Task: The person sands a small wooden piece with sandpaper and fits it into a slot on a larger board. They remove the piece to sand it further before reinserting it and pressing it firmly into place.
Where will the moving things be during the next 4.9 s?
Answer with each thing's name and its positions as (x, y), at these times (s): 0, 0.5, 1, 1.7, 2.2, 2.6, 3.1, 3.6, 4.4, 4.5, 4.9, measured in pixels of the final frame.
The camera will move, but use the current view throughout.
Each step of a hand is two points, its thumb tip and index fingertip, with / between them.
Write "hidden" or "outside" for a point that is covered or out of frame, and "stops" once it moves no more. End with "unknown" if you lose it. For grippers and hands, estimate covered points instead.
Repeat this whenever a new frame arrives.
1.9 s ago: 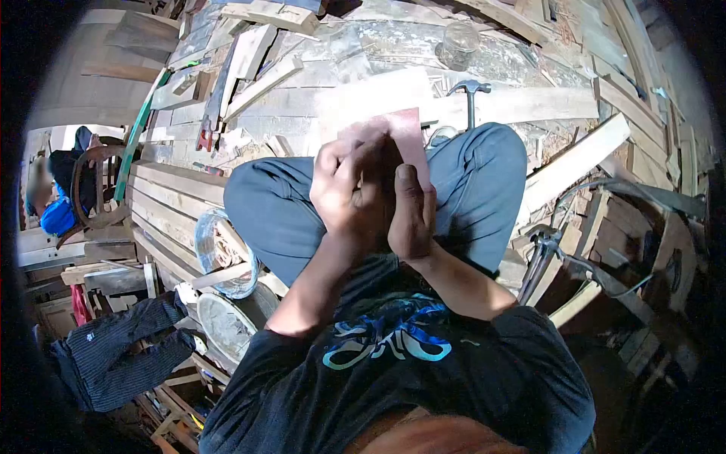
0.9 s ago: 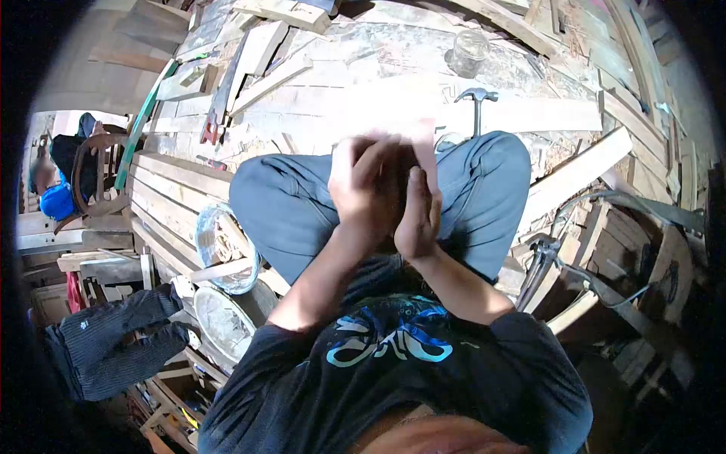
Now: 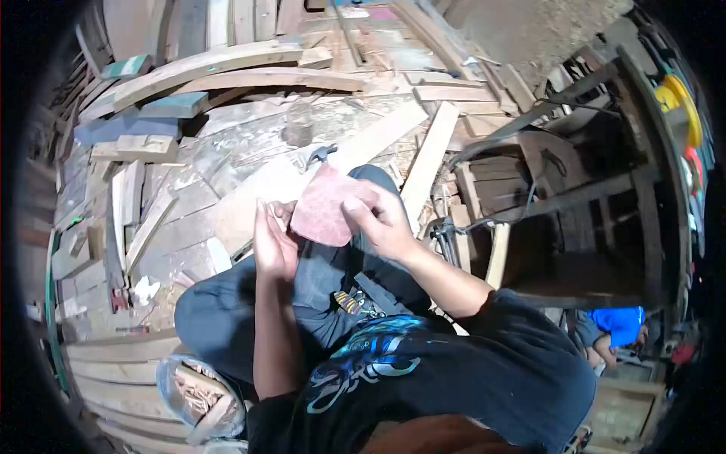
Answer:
pink sandpaper sheet: (329, 207) (266, 211) (283, 215) (280, 216) (287, 211) (287, 211) (273, 213) (273, 208) (253, 179) stops
small wooden peg: (276, 209) (224, 232) (243, 229) (240, 230) (251, 223) (250, 225) (244, 227) (239, 228) (237, 218) (235, 219) (241, 210)
left hand: (255, 203)/(279, 207) (236, 214)/(234, 229) (257, 213)/(252, 232) (257, 215)/(252, 233) (264, 210)/(256, 228) (265, 210)/(258, 229) (256, 213)/(251, 230) (261, 213)/(248, 233) (237, 220)/(230, 207) (236, 221)/(227, 214) (239, 218)/(235, 214)
right hand: (345, 205)/(337, 196) (665, 121)/(666, 109) (686, 173)/(684, 175) unknown

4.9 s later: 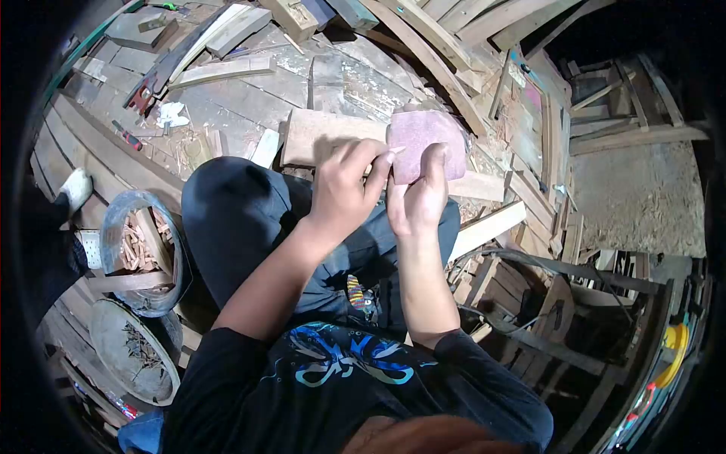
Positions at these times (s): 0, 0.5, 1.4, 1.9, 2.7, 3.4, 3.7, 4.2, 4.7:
pink sandpaper sheet: (427, 142) (439, 145) (443, 152) (443, 150) (441, 154) (440, 158) (441, 157) (436, 158) (441, 168)
small wooden peg: (394, 152) (408, 155) (410, 166) (412, 163) (412, 162) (412, 160) (414, 162) (410, 160) (402, 158)
left hand: (383, 156)/(384, 149) (388, 172)/(399, 159) (396, 182)/(404, 171) (394, 181)/(405, 169) (400, 170)/(401, 160) (397, 179)/(407, 165) (397, 183)/(407, 169) (396, 177)/(402, 165) (394, 168)/(395, 148)
right hand: (448, 143)/(422, 116) (459, 145)/(437, 128) (452, 148)/(433, 132) (459, 148)/(439, 133) (458, 156)/(444, 141) (459, 159)/(442, 139) (455, 157)/(438, 143) (450, 156)/(433, 139) (451, 166)/(438, 150)

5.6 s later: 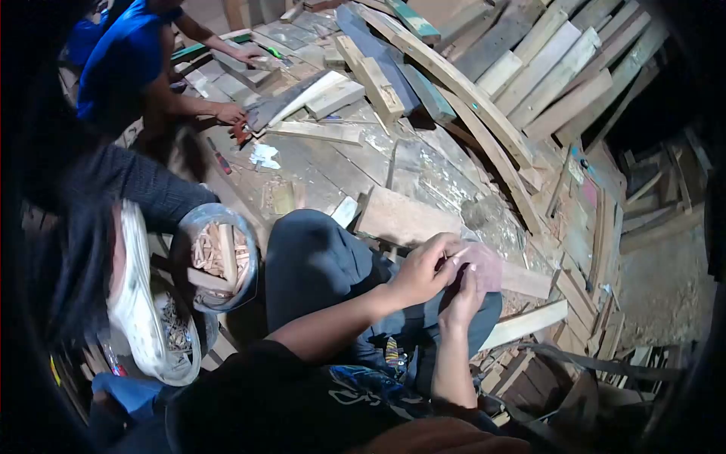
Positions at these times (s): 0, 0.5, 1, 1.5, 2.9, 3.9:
pink sandpaper sheet: (476, 264) (469, 237) (487, 241) (483, 244) (485, 241) (508, 255)
small wooden peg: (456, 255) (453, 240) (462, 241) (461, 237) (462, 244) (468, 253)
left hand: (453, 260)/(458, 243) (450, 243)/(446, 238) (446, 243)/(456, 233) (448, 252)/(462, 239) (449, 256)/(467, 243) (461, 259)/(466, 236)
right hand: (473, 266)/(472, 253) (465, 242)/(456, 236) (486, 243)/(487, 233) (482, 248)/(486, 235) (492, 241)/(488, 229) (507, 252)/(512, 242)

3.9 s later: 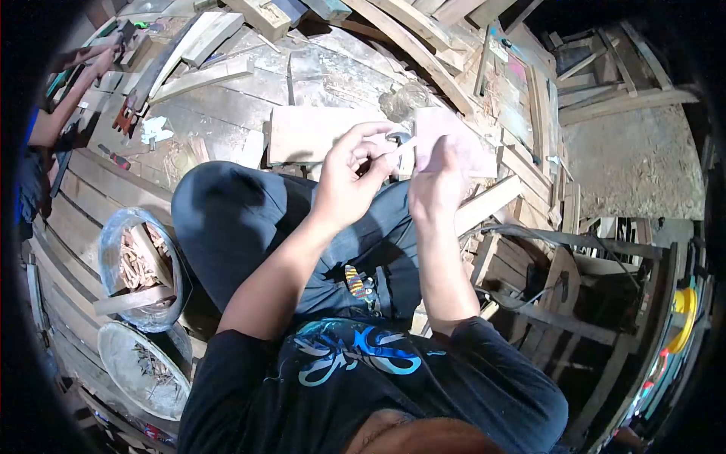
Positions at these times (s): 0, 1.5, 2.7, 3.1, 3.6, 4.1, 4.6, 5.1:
pink sandpaper sheet: (451, 141) (434, 145) (428, 151) (428, 150) (435, 150) (439, 151) (449, 151) (439, 152)
small wooden peg: (402, 149) (401, 154) (404, 161) (403, 163) (404, 165) (409, 167) stops
left hand: (395, 158)/(393, 129) (394, 160)/(391, 154) (403, 167)/(387, 179) (400, 167)/(385, 177) (402, 171)/(389, 181) (408, 172)/(395, 183) (410, 174)/(403, 180) (410, 175)/(406, 177)
right hand: (450, 137)/(453, 124) (428, 144)/(435, 134) (428, 155)/(429, 139) (430, 156)/(430, 138) (441, 156)/(442, 139) (440, 157)/(436, 140) (455, 157)/(443, 135) (441, 155)/(430, 136)

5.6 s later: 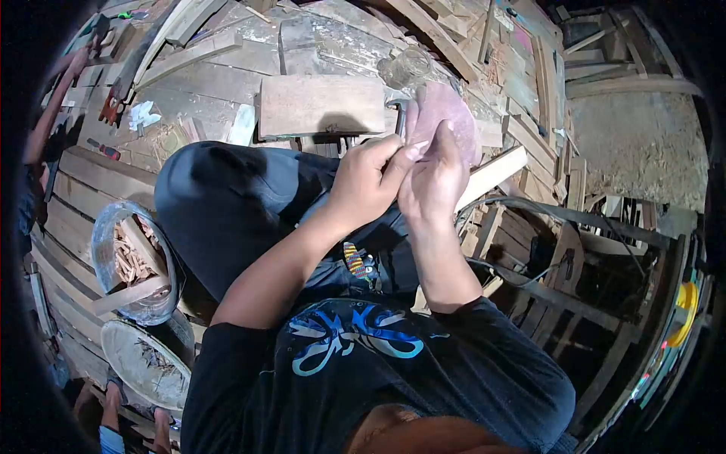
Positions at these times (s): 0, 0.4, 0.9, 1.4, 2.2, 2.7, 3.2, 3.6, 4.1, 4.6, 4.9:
pink sandpaper sheet: (446, 119) (440, 120) (440, 121) (468, 123) (458, 118) (450, 122) (440, 125) (450, 125) (442, 127) (449, 117) (406, 107)
small wooden peg: (416, 146) (411, 139) (412, 139) (415, 143) (420, 150) (416, 143) (414, 141) (419, 150) (418, 143) (387, 113) (364, 109)
left hand: (416, 148)/(401, 157) (410, 141)/(409, 141) (408, 146)/(402, 149) (407, 139)/(399, 151) (410, 152)/(403, 157) (410, 145)/(408, 147) (408, 149)/(403, 150) (411, 154)/(404, 155) (409, 148)/(402, 154) (386, 121)/(390, 106) (375, 118)/(369, 97)
right hand: (449, 122)/(435, 99) (441, 124)/(429, 100) (439, 123)/(431, 100) (465, 124)/(466, 106) (454, 122)/(454, 104) (448, 126)/(452, 107) (434, 128)/(433, 108) (449, 127)/(445, 109) (446, 131)/(446, 114) (446, 118)/(443, 107) (387, 114)/(398, 90)

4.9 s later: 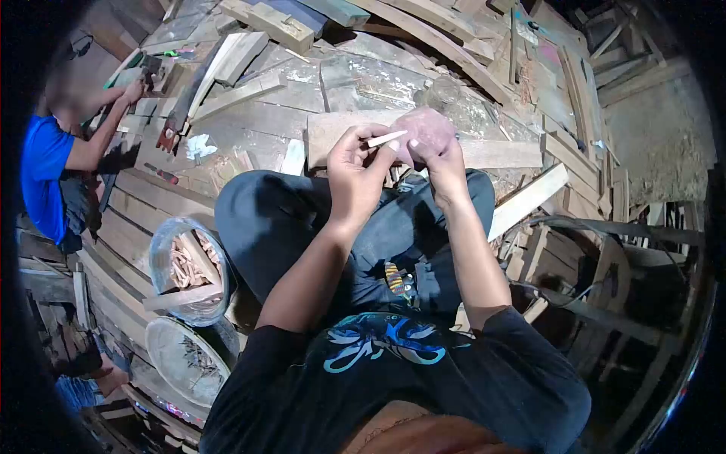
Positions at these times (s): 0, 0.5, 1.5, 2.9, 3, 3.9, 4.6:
pink sandpaper sheet: (423, 134) (387, 142) (384, 141) (379, 133) (384, 133) (381, 133) (375, 134)
small wooden peg: (386, 138) (376, 125) (355, 117) hidden hidden hidden hidden
left hand: (396, 145)/(389, 128) (361, 127)/(377, 119) (347, 110)/(347, 105) (372, 137)/(372, 130) (376, 132)/(375, 126) (373, 146)/(370, 143) (372, 141)/(371, 137)
right hand: (412, 142)/(421, 120) (425, 150)/(432, 132) (393, 145)/(398, 132) (387, 152)/(387, 131) stops

